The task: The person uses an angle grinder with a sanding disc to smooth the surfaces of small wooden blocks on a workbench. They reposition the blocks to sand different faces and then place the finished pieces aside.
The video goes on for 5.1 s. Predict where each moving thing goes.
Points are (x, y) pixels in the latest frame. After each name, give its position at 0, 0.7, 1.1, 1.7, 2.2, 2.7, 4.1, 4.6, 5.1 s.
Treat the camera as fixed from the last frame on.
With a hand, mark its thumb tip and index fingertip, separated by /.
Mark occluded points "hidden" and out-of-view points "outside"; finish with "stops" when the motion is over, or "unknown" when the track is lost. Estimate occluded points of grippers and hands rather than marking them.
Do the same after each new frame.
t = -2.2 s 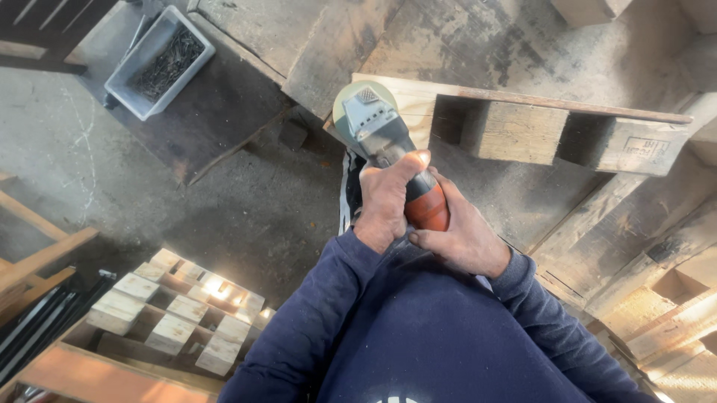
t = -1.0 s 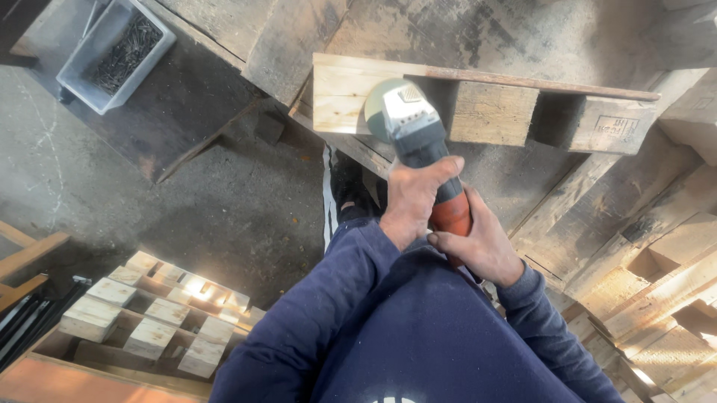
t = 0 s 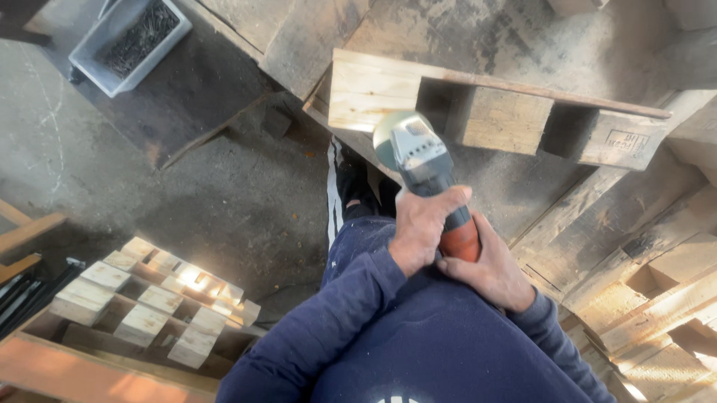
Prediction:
orange and grey angle grinder with sanding disc: (431, 184) (422, 183) (405, 178) (440, 178) (452, 199) (433, 197) (565, 148) (576, 148) (582, 145)
left hand: (464, 185)/(454, 180) (450, 187)/(434, 176) (432, 181)/(418, 173) (472, 186)/(460, 180) (483, 208)/(467, 198) (466, 200)/(455, 193) (604, 161)/(589, 162) (614, 165)/(595, 165) (625, 157)/(608, 157)
right hand: (440, 261)/(448, 214) (435, 263)/(441, 204) (428, 259)/(431, 195) (454, 258)/(462, 204) (470, 277)/(472, 221) (456, 270)/(462, 203) (554, 228)/(570, 183) (555, 229)/(579, 184) (565, 224)/(588, 174)

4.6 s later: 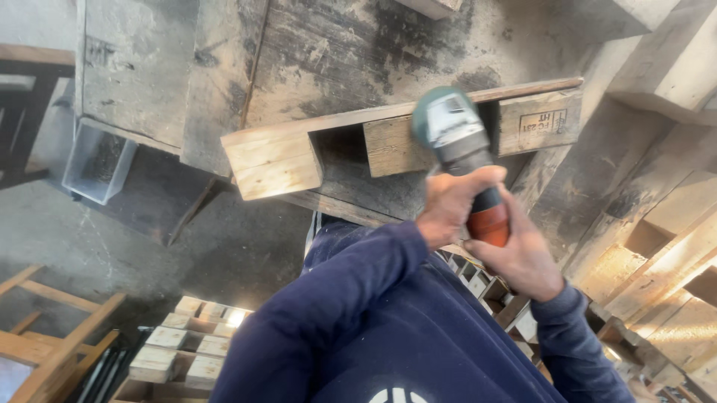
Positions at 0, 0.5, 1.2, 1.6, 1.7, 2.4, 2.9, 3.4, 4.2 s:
orange and grey angle grinder with sanding disc: (466, 161) (466, 161) (580, 144) (621, 137) (614, 141) (502, 150) (441, 204) (407, 202) (388, 215)
left hand: (497, 175)/(489, 173) (498, 169)/(492, 167) (617, 159)/(604, 160) (660, 153)/(640, 157) (651, 156)/(632, 157) (539, 160)/(530, 159) (471, 209)/(460, 202) (433, 210)/(423, 205) (413, 227)/(405, 221)
right hand: (467, 245)/(488, 190) (471, 241)/(492, 180) (565, 221)/(589, 180) (595, 214)/(619, 176) (589, 216)/(613, 177) (508, 232)/(521, 178) (457, 279)/(467, 217) (413, 281)/(432, 229) (384, 293)/(410, 244)

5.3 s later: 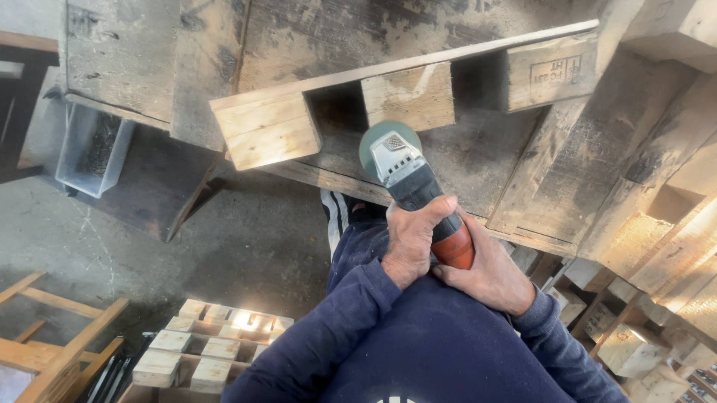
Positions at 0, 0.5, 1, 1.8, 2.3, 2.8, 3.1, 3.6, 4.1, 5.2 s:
orange and grey angle grinder with sanding disc: (419, 194) (450, 187) (465, 172) (486, 163) (421, 156) (458, 151) (474, 146) (465, 175) (458, 186) (458, 163)
left hand: (448, 198)/(437, 196) (484, 202)/(472, 195) (502, 192)/(489, 183) (522, 177)/(509, 169) (453, 163)/(443, 159) (492, 160)/(481, 156) (512, 156)/(500, 155) (501, 182)/(487, 177) (493, 190)/(483, 188) (498, 157)/(486, 157)
right hand: (435, 268)/(442, 206) (460, 264)/(474, 215) (470, 258)/(490, 206) (487, 244)/(513, 196) (445, 238)/(465, 169) (469, 233)/(494, 172) (480, 227)/(508, 168) (468, 258)/(484, 215) (454, 263)/(475, 224) (454, 238)/(475, 206)

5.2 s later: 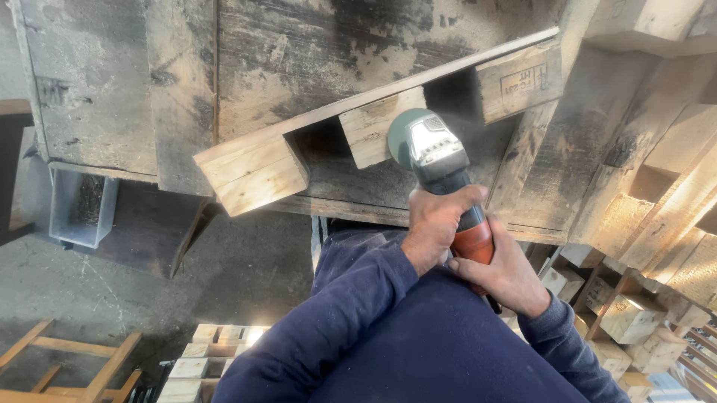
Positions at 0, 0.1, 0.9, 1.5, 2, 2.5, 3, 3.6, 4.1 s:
orange and grey angle grinder with sanding disc: (445, 185) (444, 178) (412, 173) (401, 198) (436, 157) (435, 151) (421, 199) (417, 211) (398, 190)
left hand: (481, 181)/(470, 178) (477, 183)/(468, 184) (442, 185)/(428, 181) (431, 194)/(417, 187) (467, 166)/(462, 171) (465, 163)/(461, 167) (451, 204)/(440, 202) (444, 211)/(432, 207) (425, 206)/(416, 202)
right hand: (450, 257)/(466, 220) (449, 255)/(465, 217) (429, 262)/(440, 216) (424, 273)/(431, 222) (443, 240)/(460, 197) (445, 241)/(461, 199) (435, 276)/(447, 230) (431, 285)/(442, 235) (422, 279)/(434, 230)

